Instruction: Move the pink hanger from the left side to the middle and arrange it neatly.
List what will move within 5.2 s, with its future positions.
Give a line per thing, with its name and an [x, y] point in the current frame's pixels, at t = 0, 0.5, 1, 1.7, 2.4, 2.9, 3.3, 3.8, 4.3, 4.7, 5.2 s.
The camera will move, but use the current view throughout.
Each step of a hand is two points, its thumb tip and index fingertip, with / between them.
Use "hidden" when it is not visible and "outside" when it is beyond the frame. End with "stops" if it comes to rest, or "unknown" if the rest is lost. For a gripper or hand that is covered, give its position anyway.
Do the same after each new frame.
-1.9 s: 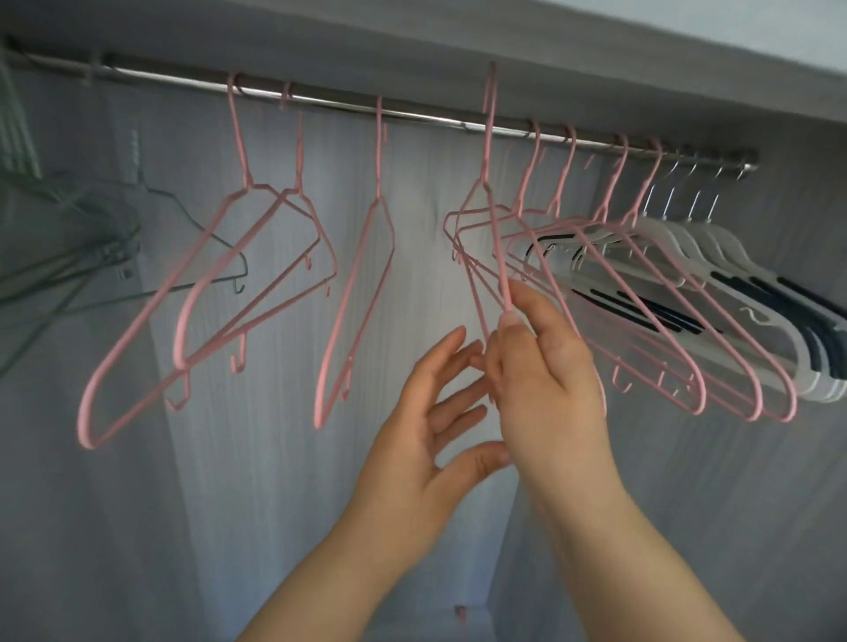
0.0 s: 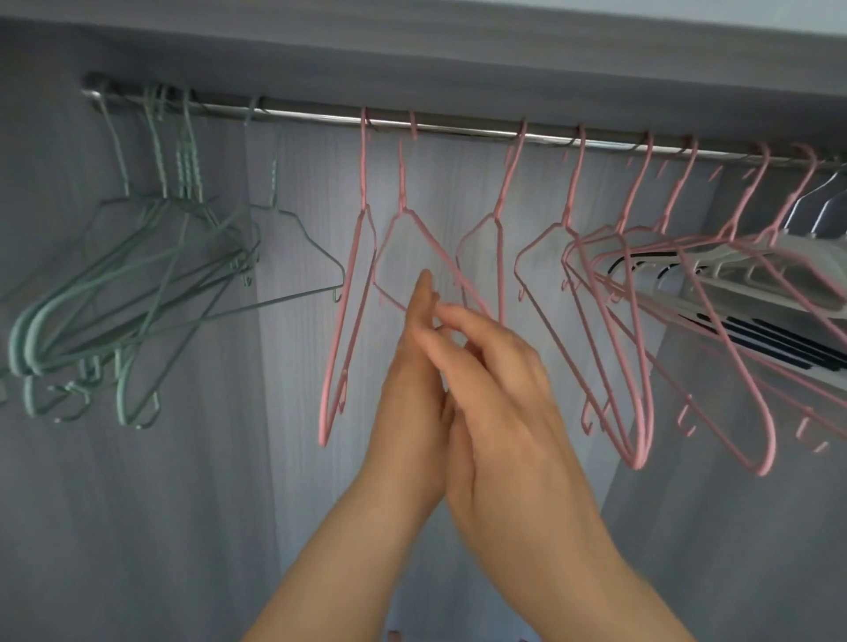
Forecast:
pink hanger: [426, 278] [432, 278] [411, 276] [408, 347] [396, 526] [400, 565] [454, 443] [423, 267] [427, 317] stops
pink hanger: [348, 318] [348, 318] [348, 318] [348, 318] [348, 318] [348, 318] [348, 318] [348, 318] [287, 300] [305, 264] [334, 282]
right hand: [447, 388]/[410, 321] [517, 332]/[515, 253] [513, 379]/[508, 307] [513, 523]/[508, 483] [491, 527]/[507, 482] [510, 526]/[499, 558] [447, 519]/[424, 497] [405, 341]/[384, 317] [364, 415]/[430, 320] [367, 537]/[357, 460] [413, 582]/[398, 521]

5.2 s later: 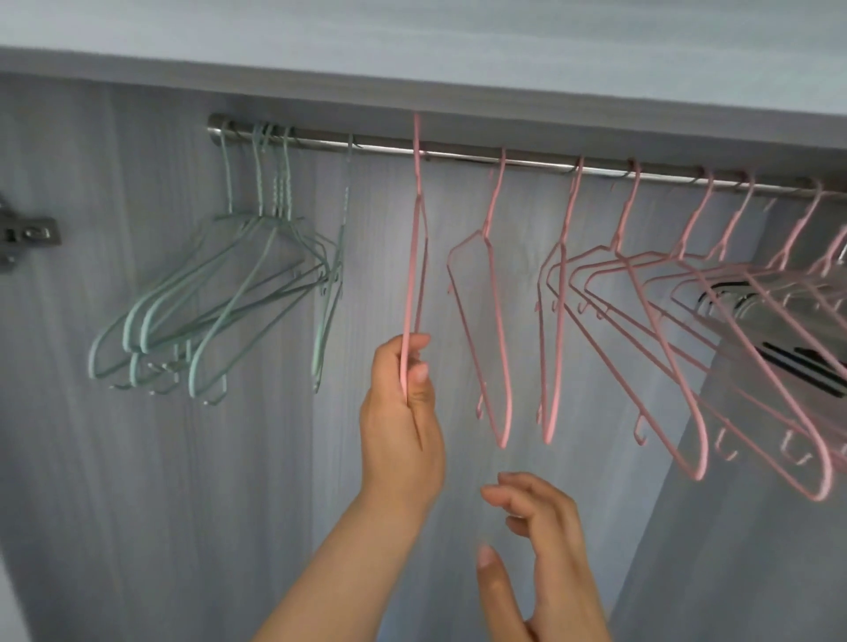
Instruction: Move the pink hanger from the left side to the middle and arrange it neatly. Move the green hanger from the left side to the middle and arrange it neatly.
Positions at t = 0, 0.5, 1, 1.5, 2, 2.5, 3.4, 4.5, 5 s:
pink hanger: [414, 291] [485, 326] [477, 325] stops
green wire hanger: [328, 304] [328, 304] [328, 304] [330, 283] [340, 264] [361, 397] [367, 519] [298, 356] [315, 287]
left hand: [414, 360]/[431, 343] [479, 380]/[496, 372] [497, 389]/[504, 368] [303, 381]/[272, 325] [341, 373]/[356, 338] [311, 434]/[307, 380] [203, 556]/[197, 572] [268, 499]/[291, 469] [304, 356]/[326, 354]
right hand: [477, 552]/[468, 496] [509, 611]/[504, 557] [486, 597]/[472, 554] [305, 296]/[360, 261] [355, 271]/[341, 290] [396, 394]/[389, 412] [531, 479]/[515, 475] [298, 345]/[322, 312] [344, 274]/[363, 244]

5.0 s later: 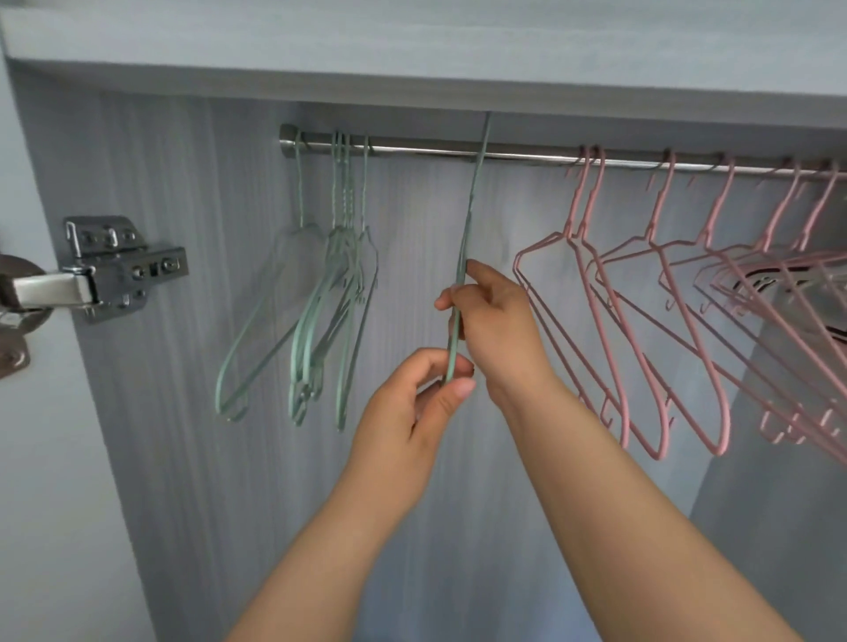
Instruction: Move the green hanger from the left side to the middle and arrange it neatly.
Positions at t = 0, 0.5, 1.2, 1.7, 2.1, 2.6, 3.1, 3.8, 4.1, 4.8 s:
green wire hanger: [458, 304] [499, 319] [507, 334] stops
green wire hanger: [357, 324] [357, 324] [360, 310] [435, 309] [447, 313] [480, 336] stops
green wire hanger: hidden hidden hidden hidden hidden [302, 297] [318, 293] [345, 251] [377, 346] outside
left hand: [471, 379]/[481, 374] [441, 405]/[424, 369] [360, 423]/[376, 399] [425, 414]/[441, 392] [399, 420]/[371, 364] [288, 362]/[277, 317] [247, 342]/[231, 285] [303, 198]/[310, 204] [337, 277]/[349, 269] [324, 629]/[346, 627]
right hand: [460, 288]/[465, 254] [504, 334]/[517, 307] [342, 335]/[363, 304] [422, 344]/[417, 306] [456, 342]/[472, 297] [402, 329]/[396, 254] [357, 383]/[359, 319] [358, 399]/[360, 342] [398, 426]/[395, 372] [530, 569]/[529, 529]

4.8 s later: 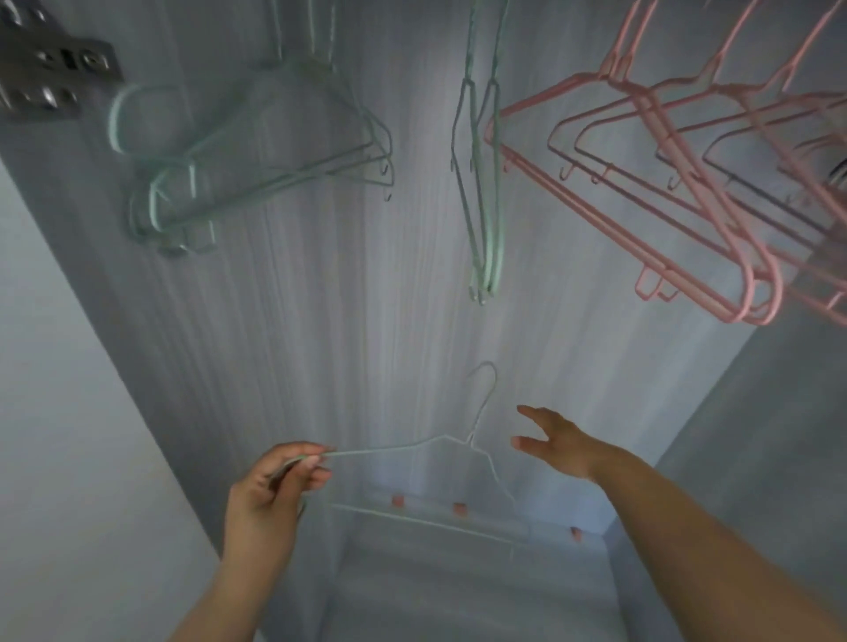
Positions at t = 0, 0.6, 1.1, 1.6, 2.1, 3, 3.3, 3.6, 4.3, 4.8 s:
green wire hanger: [423, 483] [478, 419] [365, 403] [332, 190] [421, 168] [470, 173] stops
green wire hanger: hidden hidden hidden hidden [278, 136] [284, 107] [338, 88] [367, 163] [389, 406] [439, 464]
left hand: [309, 456]/[325, 455] [372, 429]/[313, 388] [376, 500]/[390, 491] [299, 351]/[313, 297] [356, 240]/[353, 186] [242, 154]/[262, 121] [314, 119]/[319, 109] [323, 136]/[351, 131] [261, 430]/[280, 422] [326, 513]/[258, 485]
right hand: [509, 437]/[516, 406] [531, 441]/[507, 436] [362, 397]/[341, 371] [322, 160]/[293, 136] [408, 134]/[398, 119] [283, 212]/[290, 136] [326, 196]/[327, 143] [350, 249]/[353, 168] [489, 413]/[509, 376] [518, 451]/[507, 466]

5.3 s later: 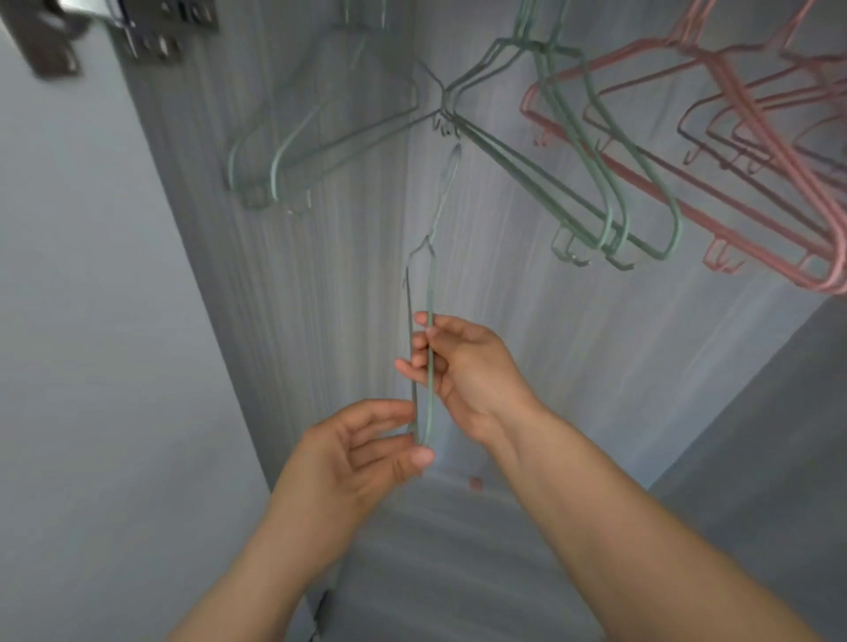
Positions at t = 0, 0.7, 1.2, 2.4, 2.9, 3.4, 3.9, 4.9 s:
green wire hanger: [422, 338] [428, 72] [439, 130] [414, 129] [401, 110] stops
green wire hanger: [351, 113] [351, 113] [351, 113] [346, 85] [334, 68] [334, 68] [334, 68] [384, 118]
green wire hanger: [311, 109] [311, 109] [311, 109] [311, 109] [327, 102] [342, 96] [338, 95] [313, 120]
left hand: [429, 468]/[420, 412] [418, 181]/[427, 143] [342, 158]/[317, 98] [339, 118]/[331, 93] unknown
right hand: [417, 330]/[405, 314] [428, 67]/[417, 47] [438, 111]/[456, 113] [411, 139]/[441, 117] [243, 60]/[258, 12] [298, 153]/[305, 140] [292, 150]/[292, 131] [378, 128]/[395, 108]

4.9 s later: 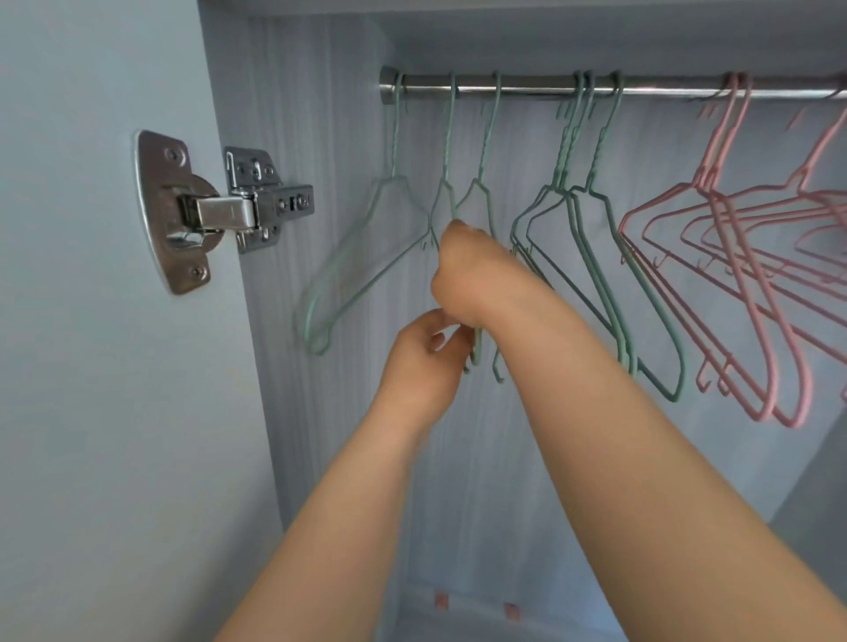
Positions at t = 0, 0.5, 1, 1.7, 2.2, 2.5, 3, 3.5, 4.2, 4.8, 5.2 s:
green wire hanger: [566, 275] [566, 275] [566, 275] [566, 275] [566, 275] [566, 275] [576, 276] [551, 265] [522, 263] [510, 269] [510, 269]
green wire hanger: [482, 225] [482, 225] [482, 225] [492, 260] [469, 250] [470, 253] [489, 258] stops
green wire hanger: [450, 265] [427, 264] [416, 259] stops
left hand: [463, 320]/[477, 315] [432, 343]/[457, 345] [437, 353]/[406, 306] [501, 365]/[511, 306] [454, 359]/[469, 308] [470, 369]/[451, 311] [653, 384]/[611, 327] [586, 367]/[613, 367] [554, 363]/[587, 353] [562, 372]/[514, 313] [651, 360]/[616, 314]
right hand: [446, 275]/[453, 252] [409, 278]/[409, 266] [460, 227]/[475, 168] [494, 279]/[488, 248] [460, 276]/[451, 267] [449, 259]/[480, 234] [592, 272]/[589, 253] [558, 271]/[575, 285] [527, 273]/[537, 281] [550, 229]/[564, 213] [585, 272]/[588, 257]

